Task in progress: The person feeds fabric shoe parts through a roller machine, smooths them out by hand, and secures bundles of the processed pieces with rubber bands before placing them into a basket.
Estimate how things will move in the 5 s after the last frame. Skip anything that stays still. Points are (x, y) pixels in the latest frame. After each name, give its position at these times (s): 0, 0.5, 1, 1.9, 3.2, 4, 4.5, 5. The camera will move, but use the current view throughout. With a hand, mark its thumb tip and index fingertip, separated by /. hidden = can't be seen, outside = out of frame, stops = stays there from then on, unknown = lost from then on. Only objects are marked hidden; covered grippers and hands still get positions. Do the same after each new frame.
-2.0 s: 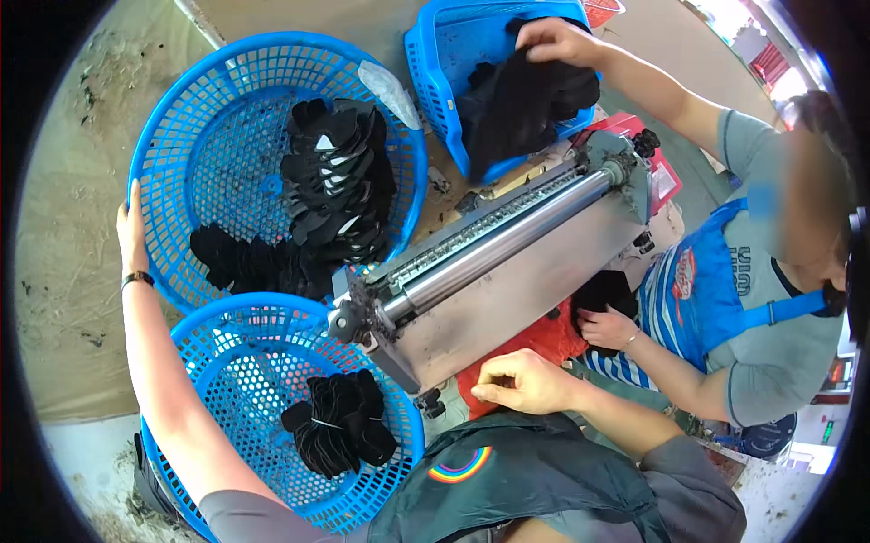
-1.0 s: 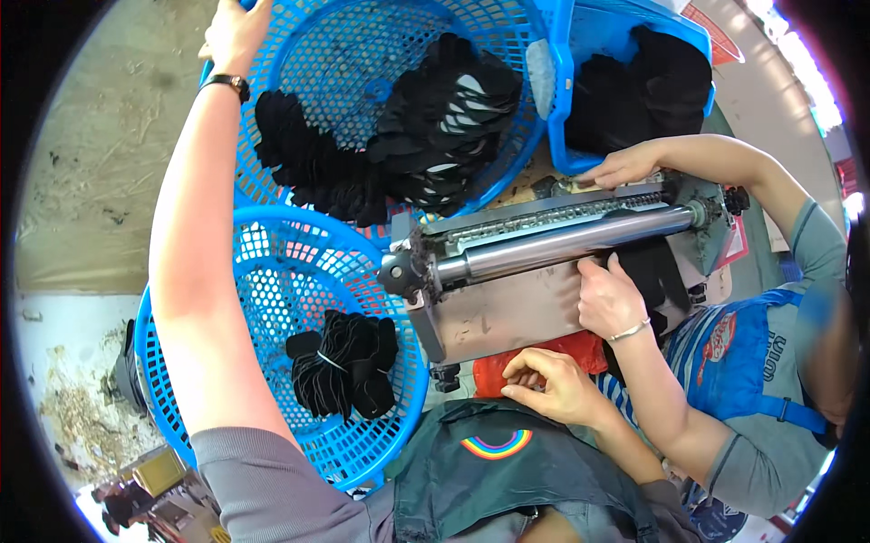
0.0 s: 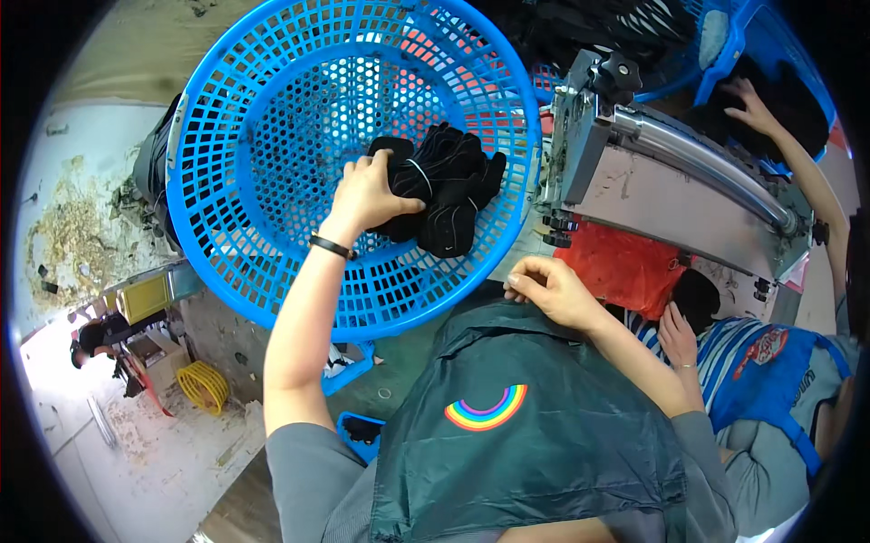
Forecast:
thick stack of black fabric shoe parts: (415, 183) (395, 176) (402, 217) (632, 338) (555, 334) (492, 261) (492, 391) (452, 428)
pale rubber band: (420, 175) (405, 175) (393, 223) (629, 369) (566, 378) (627, 341) hidden hidden
left hand: (417, 208)/(388, 146) (391, 208)/(389, 151) (358, 232)/(383, 185) (542, 359)/(536, 327) (522, 308)/(543, 298) (432, 252)/(457, 197) (517, 409)/(488, 358) (477, 461)/(456, 407)
right hand: (511, 277)/(510, 289) (531, 273)/(534, 269) (499, 271)/(514, 220) (571, 383)/(645, 272) (580, 376)/(583, 372) (638, 338)/(640, 331) (540, 385)/(508, 321) (471, 403)/(456, 386)

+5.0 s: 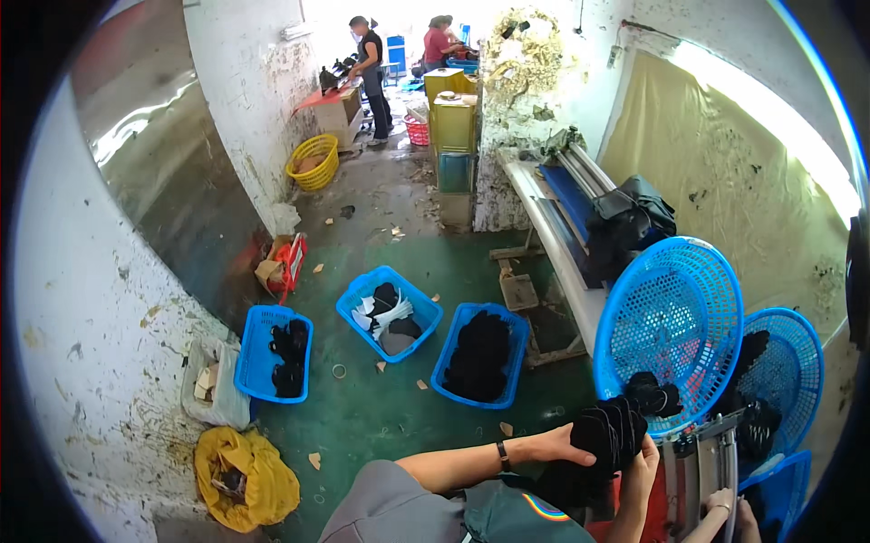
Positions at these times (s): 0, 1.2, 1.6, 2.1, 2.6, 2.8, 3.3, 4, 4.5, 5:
thick stack of black fabric shoe parts: (601, 437) (557, 433) (607, 457) (683, 446) (688, 425) (683, 437) (684, 504) (684, 527) (676, 523) (670, 502)
rectangular blue bin with black fabric: (775, 500) (775, 500) (775, 500) (775, 500) (775, 500) (775, 500) (752, 506) (745, 520) (742, 521) (759, 519)
left hand: (590, 466)/(610, 434) (556, 399)/(577, 412) (626, 429)/(631, 425) (696, 405)/(705, 430) (693, 394)/(701, 418) (691, 410)/(696, 424) (709, 481)/(700, 468) (704, 521)/(700, 496) (706, 520)/(685, 493) (683, 496)/(684, 468)
right hand: (631, 437)/(627, 426) outside outside outside unknown

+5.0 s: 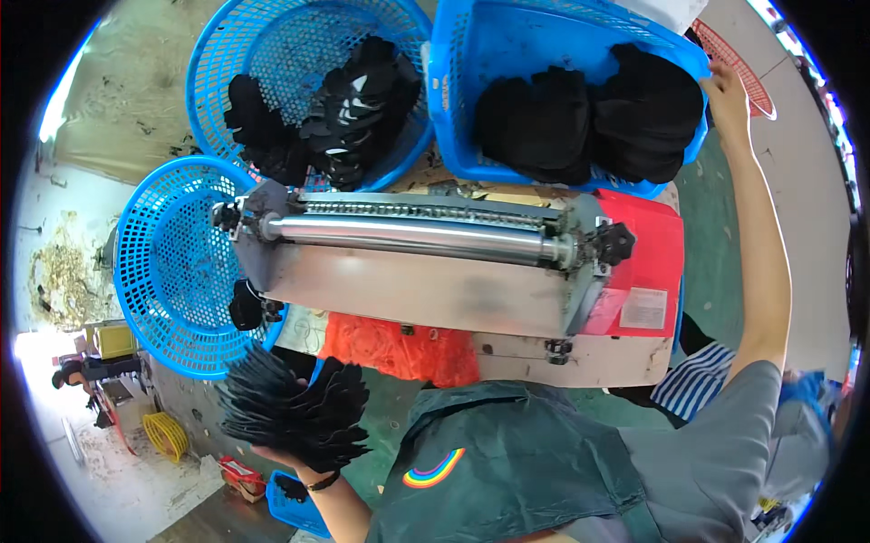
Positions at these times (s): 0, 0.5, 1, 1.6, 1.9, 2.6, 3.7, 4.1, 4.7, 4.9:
round blue basket with loose black pieces: (310, 88) (310, 88) (310, 88) (316, 85) (326, 85) (450, 78) (563, 71) (498, 80) (546, 44) (546, 44)
thick stack of black fabric shoe parts: (295, 407) (253, 398) (239, 382) (253, 401) (258, 403) (256, 384) (301, 420) (233, 419) (199, 378) (205, 384)
rectangular blue bin with black fabric: (568, 92) (525, 87) (551, 83) (639, 103) (639, 103) hidden hidden hidden hidden hidden
left hand: (246, 454)/(259, 380) (218, 430)/(227, 378) (207, 415)/(216, 366) (217, 430)/(230, 383) (217, 428)/(241, 383) (216, 413)/(240, 365) (261, 455)/(262, 415) (215, 440)/(218, 419) (185, 388)/(189, 369) (196, 394)/(199, 376)
right hand: (697, 72)/(703, 66) (438, 22)/outside (432, 4)/outside (398, 2)/(428, 3) (410, 3)/(436, 11) (569, 4)/(578, 13) (674, 69)/(686, 67) outside (229, 136)/(246, 109) (241, 144)/(256, 136)

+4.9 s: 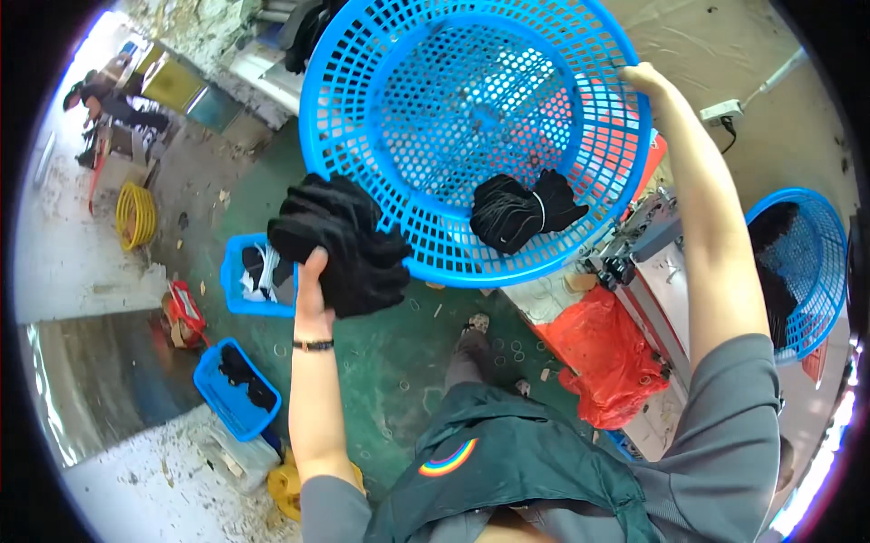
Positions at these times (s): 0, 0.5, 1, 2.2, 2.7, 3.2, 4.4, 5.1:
round blue perforated basket: (476, 129) (454, 211) (656, 486) (667, 472) stops
thick stack of black fabric shoe parts: (340, 244) (141, 343) (472, 364) (580, 454) (630, 454) (639, 431) (655, 430) (683, 430)
left hand: (320, 251)/(325, 222) (130, 340)/(145, 292) (491, 360)/(529, 327) (599, 468)/(592, 428) (646, 477)/(642, 453) (636, 443)/(654, 412) (655, 433)/(668, 422) (683, 408)/(679, 406)
right hand: (610, 70)/(615, 77) (716, 91)/(705, 88) outside/(673, 541) (509, 479)/(504, 474) (662, 469)/(663, 445) (648, 440)/(659, 425) (736, 445)/(742, 439) (787, 375)/(785, 364)

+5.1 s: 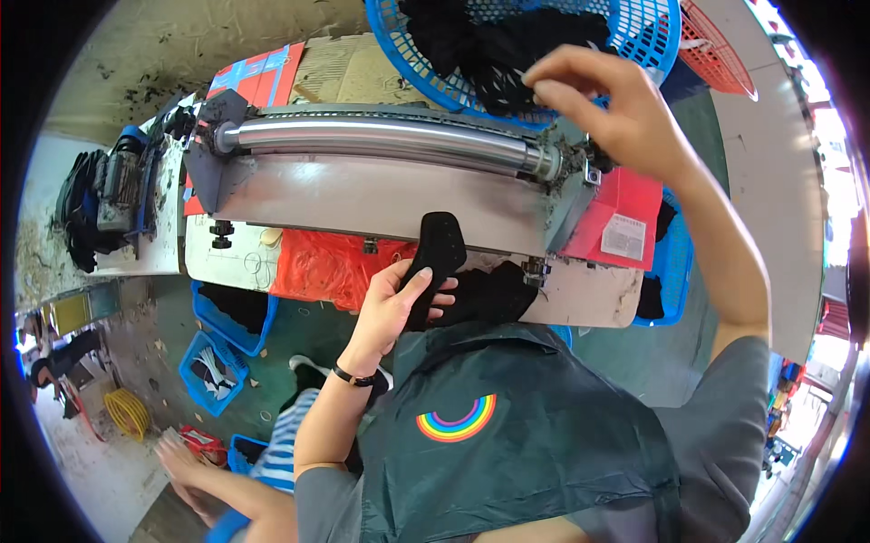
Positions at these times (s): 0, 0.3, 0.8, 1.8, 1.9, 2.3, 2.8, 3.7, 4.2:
black fabric shoe part: (435, 258) (449, 202) outside hidden hidden hidden hidden hidden hidden
black fabric shoe part: hidden hidden hidden (502, 303) (503, 303) (442, 242) (462, 79) (509, 37) hidden
black fabric shoe part: hidden hidden hidden hidden hidden hidden hidden (451, 260) (447, 134)
left hand: (428, 269)/(441, 266) (442, 210)/(452, 214) (435, 293)/(438, 285) (488, 305)/(489, 297) (486, 311)/(486, 304) (442, 242)/(446, 240) (460, 306)/(460, 296) (450, 263)/(447, 255) (413, 258)/(406, 251)
right hand: (541, 95)/(535, 86) (442, 120)/(455, 140) outside (666, 73)/(668, 100) (657, 88)/(664, 119) (479, 88)/(485, 99) (473, 42)/(462, 33) (529, 30)/(529, 45) (461, 91)/(459, 87)

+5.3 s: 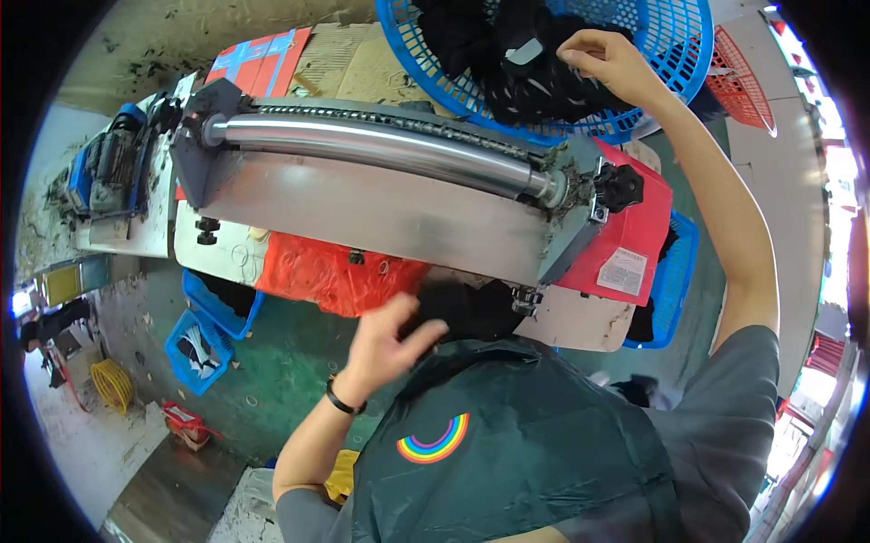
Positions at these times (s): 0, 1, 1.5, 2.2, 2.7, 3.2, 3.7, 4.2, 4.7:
black fabric shoe part: (438, 310) (519, 9) (519, 46) hidden hidden hidden hidden hidden hidden
black fabric shoe part: hidden hidden hidden (471, 340) (454, 208) (514, 16) (509, 21) hidden hidden
black fabric shoe part: hidden hidden hidden hidden hidden hidden hidden (434, 250) (556, 48)
left hand: (430, 324)/(422, 316) (476, 334)/(483, 307) (476, 336)/(477, 292) (460, 347)/(457, 336) (422, 216)/(419, 221) (476, 337)/(480, 308) (475, 336)/(478, 320) (442, 226)/(446, 230) (472, 333)/(479, 312)
right hand: (566, 54)/(565, 52) (528, 11)/(537, 5) (543, 50)/(543, 59) (653, 75)/(641, 87) (439, 123)/(448, 135) outside (563, 31)/(571, 35) (452, 122)/(462, 137) outside

